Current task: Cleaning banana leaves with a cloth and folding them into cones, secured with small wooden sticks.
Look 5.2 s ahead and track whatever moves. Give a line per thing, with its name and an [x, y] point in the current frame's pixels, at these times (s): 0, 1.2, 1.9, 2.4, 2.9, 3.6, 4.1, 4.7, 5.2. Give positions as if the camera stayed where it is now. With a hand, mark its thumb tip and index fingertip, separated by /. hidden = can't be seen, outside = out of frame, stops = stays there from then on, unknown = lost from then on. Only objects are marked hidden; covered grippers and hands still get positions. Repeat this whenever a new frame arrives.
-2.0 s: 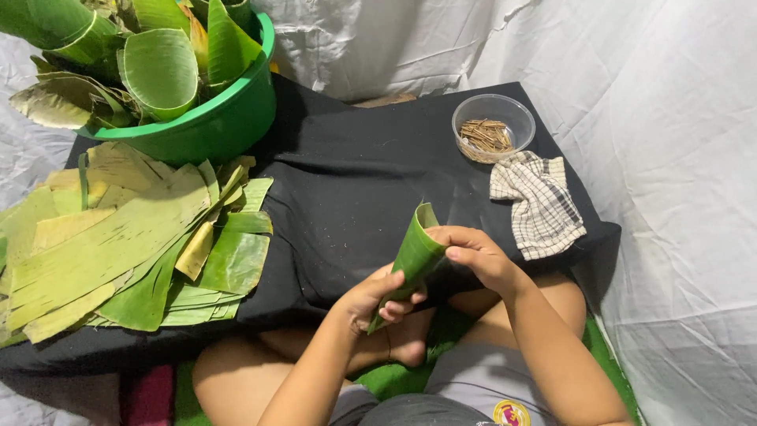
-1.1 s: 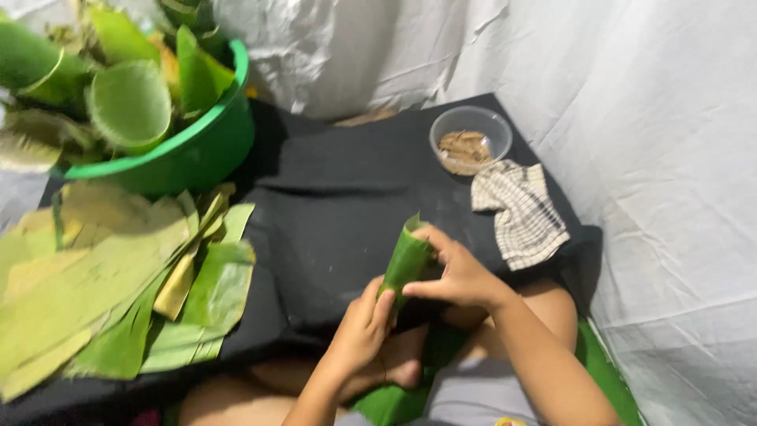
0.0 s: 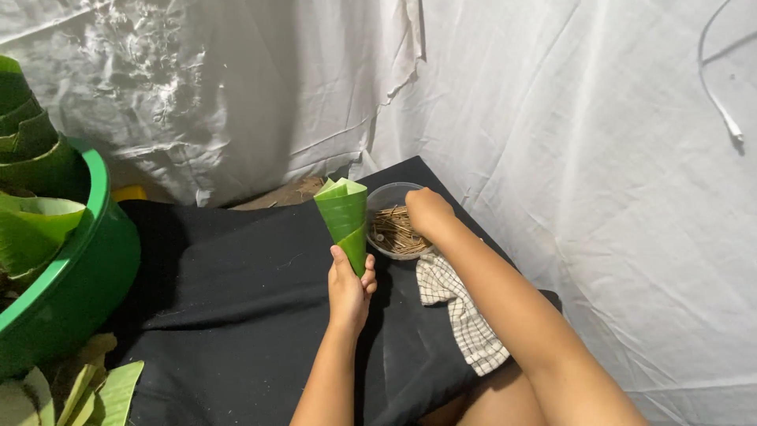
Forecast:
green banana leaf cone: [345, 221] [336, 220] [325, 217] [329, 217] [328, 216] [331, 212] [331, 213] [333, 213] [338, 213]
small wooden stick: hidden [378, 222] [346, 241] stops
left hand: [327, 244]/[361, 238] [316, 244]/[355, 236] [310, 245]/[351, 244] [312, 246]/[353, 255] [309, 247]/[356, 261] [312, 242]/[350, 249] [315, 238]/[351, 246] [318, 240]/[351, 243] [327, 242]/[355, 242]
right hand: [418, 213]/[420, 219] [385, 222]/[383, 212] [354, 236]/[355, 236] [348, 244]/[347, 245] [348, 244]/[350, 246] [354, 237]/[350, 238] stops

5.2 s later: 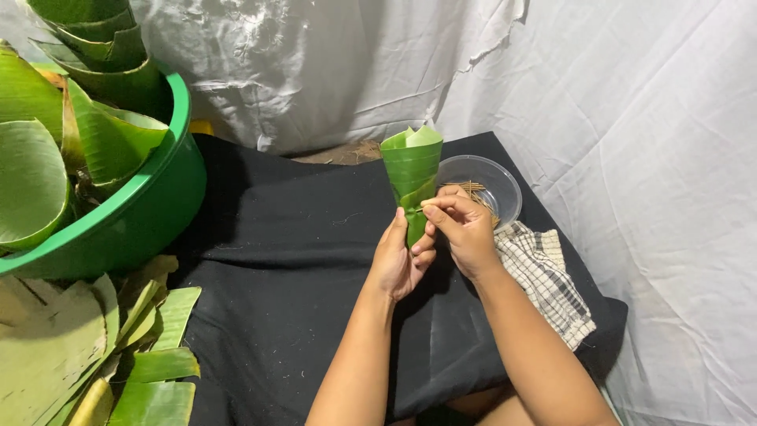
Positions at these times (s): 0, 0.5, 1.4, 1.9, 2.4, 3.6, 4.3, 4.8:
green banana leaf cone: [412, 178] [413, 179] [405, 179] [427, 188] [434, 173] [406, 193] [370, 203] [371, 196]
small wooden stick: [416, 208] [414, 212] [402, 218] [414, 223] hidden hidden hidden hidden
left hand: [397, 204]/[423, 210] [399, 207]/[422, 210] [413, 214]/[418, 212] [395, 209]/[423, 214] [440, 222]/[417, 194] [378, 196]/[425, 227] [364, 201]/[318, 202] [354, 199]/[358, 208]
right hand: [427, 208]/[424, 201] [424, 213]/[421, 204] [440, 205]/[438, 193] [426, 218]/[470, 157] [437, 200]/[455, 193] [410, 233]/[441, 168] [404, 233]/[407, 210] [421, 217]/[421, 206]

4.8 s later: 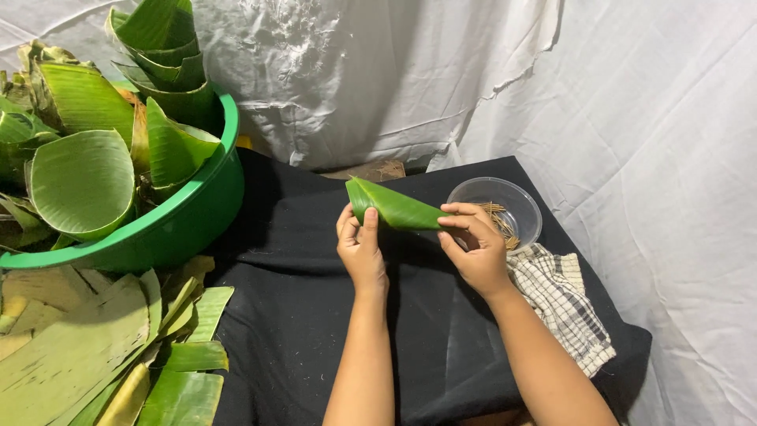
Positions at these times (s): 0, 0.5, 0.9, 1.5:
green banana leaf cone: [390, 208] [396, 217] [392, 221] [176, 197]
left hand: [374, 211]/[377, 220] [377, 227]/[365, 201] [393, 229]/[334, 231] [186, 234]/[129, 183]
right hand: [438, 231]/[439, 220] [435, 235]/[437, 216] [424, 255]/[428, 228] [215, 230]/[212, 204]

